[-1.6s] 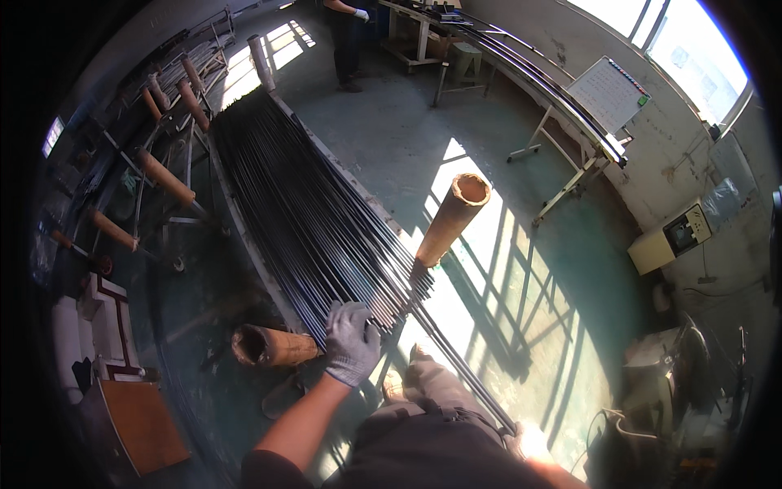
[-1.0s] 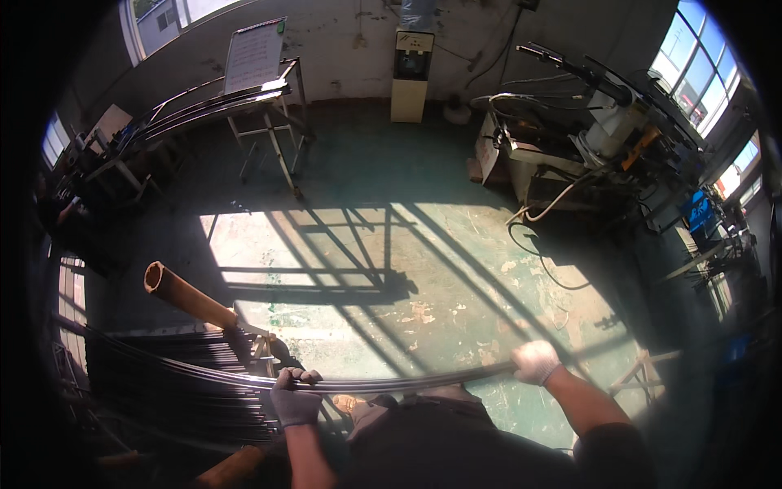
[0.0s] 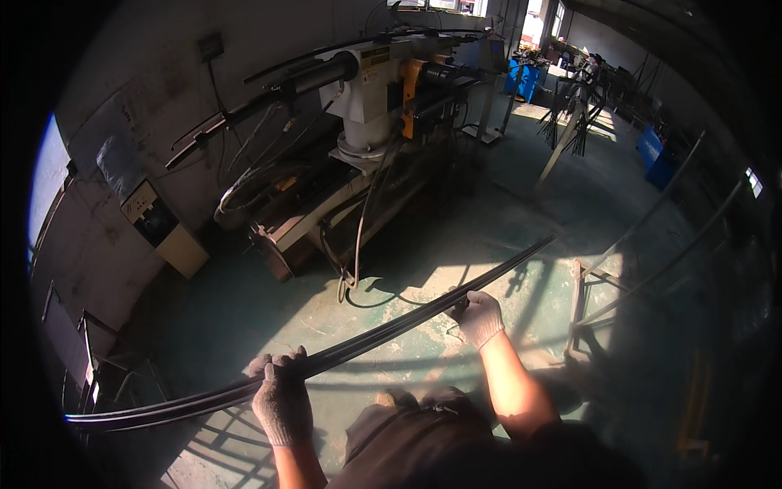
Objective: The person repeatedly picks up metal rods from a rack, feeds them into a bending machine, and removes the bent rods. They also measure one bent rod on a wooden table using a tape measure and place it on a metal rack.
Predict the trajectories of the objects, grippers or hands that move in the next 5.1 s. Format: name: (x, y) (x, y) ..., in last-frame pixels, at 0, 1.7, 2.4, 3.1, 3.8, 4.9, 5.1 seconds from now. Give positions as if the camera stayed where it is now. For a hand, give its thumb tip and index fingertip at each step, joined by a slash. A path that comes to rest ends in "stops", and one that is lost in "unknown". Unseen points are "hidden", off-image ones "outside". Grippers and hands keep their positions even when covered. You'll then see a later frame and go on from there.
bundle of dark metal rods: (342, 352) (446, 89) (443, 96) (444, 105) (428, 110) (448, 83) (448, 83)
left hand: (292, 363)/(290, 355) (363, 134)/(358, 135) (379, 130)/(373, 130) (372, 131)/(364, 133) (285, 192)/(284, 190) (314, 202)/(303, 208) (353, 217)/(351, 219)
right hand: (466, 292)/(456, 284) (450, 85)/(446, 87) (450, 89)/(444, 93) (461, 115)/(457, 120) (468, 169)/(467, 172) (468, 93)/(469, 94) (467, 87)/(466, 83)

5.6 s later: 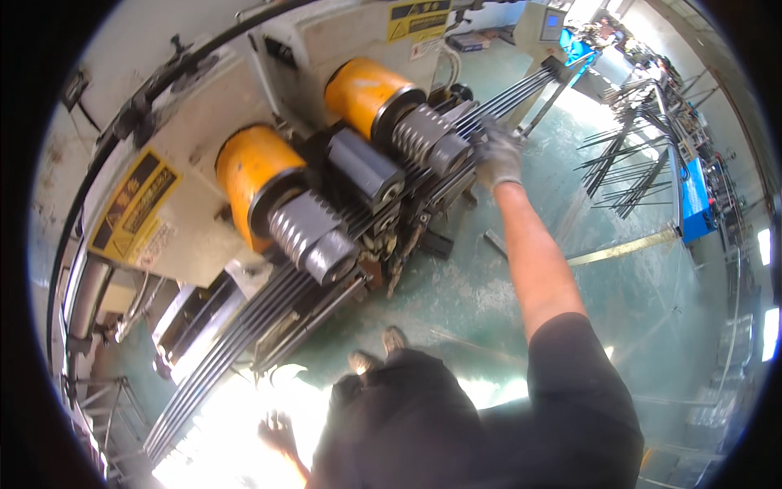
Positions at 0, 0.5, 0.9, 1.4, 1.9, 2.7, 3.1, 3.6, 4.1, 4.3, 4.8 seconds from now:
bundle of dark metal rods: (379, 213) (379, 213) (379, 213) (379, 213) (379, 213) (390, 187) (434, 195) (431, 238) (423, 255) (423, 252) (432, 251)
left hand: (260, 420)/(265, 414) (280, 406)/(280, 400) (283, 392)/(283, 394) (275, 394)/(280, 396) (188, 381)/(185, 377) (76, 385)/(77, 364) unknown
right hand: (477, 142)/(476, 124) (465, 343)/(475, 337) (446, 342)/(456, 336) (458, 276)/(464, 275) (486, 114)/(496, 98) (482, 65)/(501, 42) outside outside outside stops

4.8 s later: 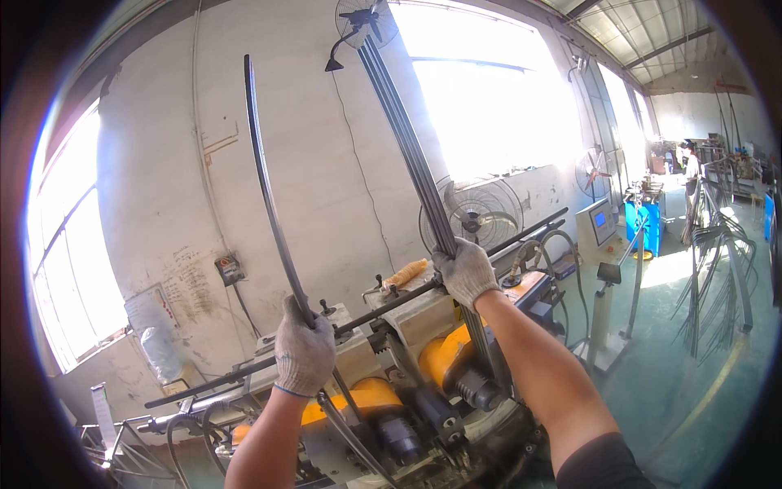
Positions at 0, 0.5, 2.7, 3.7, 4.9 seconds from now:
bundle of dark metal rods: (440, 440) (439, 423) outside (750, 282) hidden
left hand: (318, 315)/(307, 308) (302, 316)/(294, 306) outside outside unknown
right hand: (437, 253)/(443, 254) (441, 226)/(444, 225) (680, 432)/(678, 435) (744, 276)/(744, 260) unknown

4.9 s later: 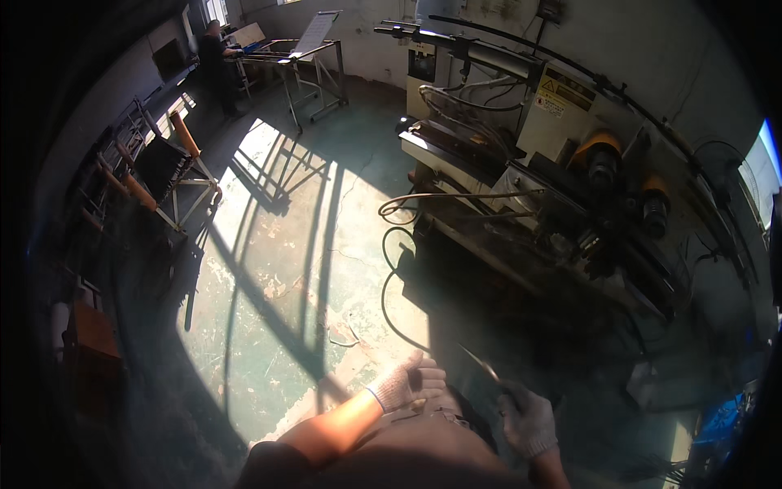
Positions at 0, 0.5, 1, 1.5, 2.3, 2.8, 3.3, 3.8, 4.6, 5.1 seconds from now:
single U-shaped metal rod: (501, 389) (309, 325) (213, 304) (150, 283) (101, 290) (87, 299) (79, 311) (78, 326) stops
left hand: (417, 352)/(435, 364) (280, 315)/(272, 304) (190, 321)/(181, 314) (138, 312)/(132, 308) (97, 316)/(92, 316) (84, 319)/(83, 323) (79, 328)/(79, 333) stops
right hand: (507, 401)/(503, 387) (306, 328)/(287, 323) (225, 286)/(228, 284) (155, 253)/(158, 250) (103, 267)/(102, 268) (86, 278)/(88, 281) (76, 296)/(78, 299) (77, 316)/(78, 317) stops

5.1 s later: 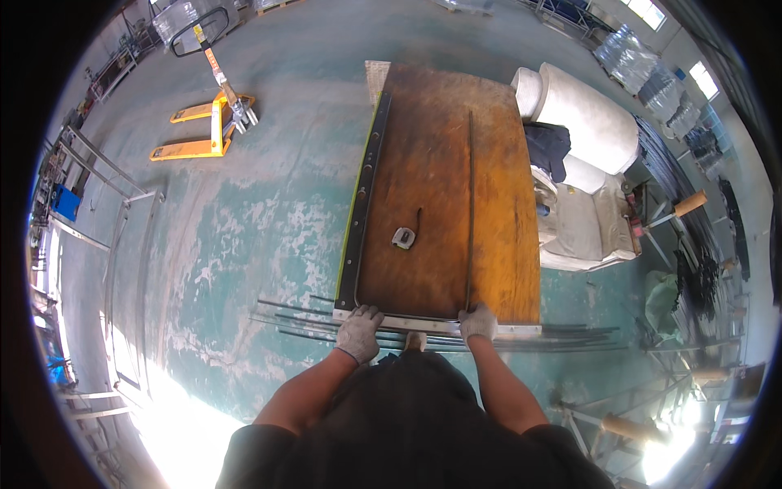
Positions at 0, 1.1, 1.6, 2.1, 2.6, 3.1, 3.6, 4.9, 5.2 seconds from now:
single U-shaped metal rod: (415, 318) (419, 319) (417, 316) (418, 317) (418, 317) (419, 318) (397, 291) (417, 318) (419, 317)
left hand: (373, 333)/(381, 319) (375, 334)/(382, 322) (373, 335)/(379, 321) (374, 334)/(379, 323) (372, 333)/(378, 324) (376, 329)/(379, 320) (389, 280)/(402, 245) (375, 316)/(378, 312) (374, 309)/(377, 305)
right hand: (463, 313)/(472, 309) (468, 311)/(476, 309) (467, 309)/(476, 308) (467, 310)/(476, 309) (466, 310)/(475, 308) (466, 308)/(476, 305) (397, 305)/(404, 296) (466, 306)/(474, 296) (464, 309)/(473, 303)

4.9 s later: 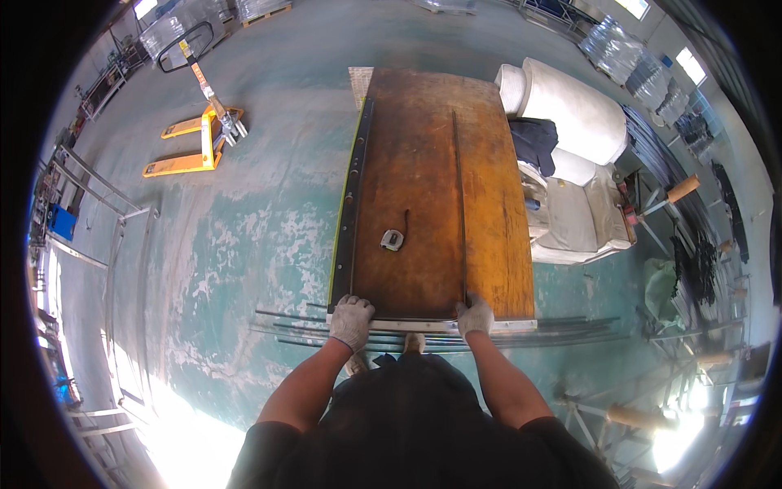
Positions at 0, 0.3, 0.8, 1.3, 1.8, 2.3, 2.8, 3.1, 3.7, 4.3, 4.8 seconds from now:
single U-shaped metal rod: (411, 319) (412, 318) (409, 317) (413, 318) (426, 317) stops
green and silver tape measure: (392, 240) (392, 240) (392, 240) (392, 240) (392, 240) (390, 241) (254, 266) (245, 216) (303, 146) (291, 116) (311, 114)
left hand: (368, 319)/(371, 315) (367, 312)/(370, 308) (366, 330)/(368, 325) (369, 332)/(372, 324) (362, 337)/(361, 328) (290, 344)/(292, 336) (214, 253)/(241, 243) (233, 195)/(259, 197) (312, 138)/(312, 146) (298, 115)/(290, 122) (316, 112)/(307, 119)
right hand: (459, 304)/(467, 294) (458, 308)/(467, 301) (457, 312)/(466, 307) (461, 309)/(471, 307) (437, 285)/(441, 268) (389, 248)/(392, 236) (253, 276)/(255, 253) (241, 222)/(243, 203) (305, 144)/(312, 153) (469, 122)/(475, 128) (453, 152)/(479, 152)

